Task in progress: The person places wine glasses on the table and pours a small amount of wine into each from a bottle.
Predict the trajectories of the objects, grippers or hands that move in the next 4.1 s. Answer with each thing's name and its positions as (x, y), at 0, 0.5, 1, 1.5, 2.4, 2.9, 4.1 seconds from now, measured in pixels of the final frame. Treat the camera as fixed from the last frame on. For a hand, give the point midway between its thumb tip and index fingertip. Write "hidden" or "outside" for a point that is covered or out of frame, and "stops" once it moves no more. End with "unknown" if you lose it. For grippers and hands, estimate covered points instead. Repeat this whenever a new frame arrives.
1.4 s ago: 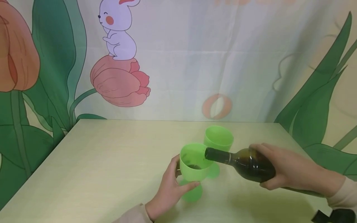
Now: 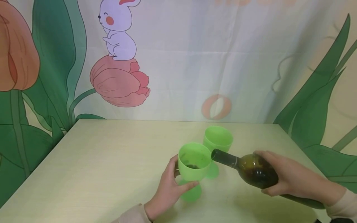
green plastic wine glass: (194, 171) (193, 171) (193, 169) (193, 167) (189, 162) (188, 160) (186, 157)
dark green wine bottle: (265, 174) (270, 175) (278, 167) (277, 154) (268, 145) (268, 144) (273, 138)
left hand: (191, 162) (191, 162) (190, 161) (189, 159) (185, 155) (184, 154) (182, 152)
right hand: (250, 169) (252, 168) (259, 154) (266, 142) (262, 136) (262, 134) (268, 128)

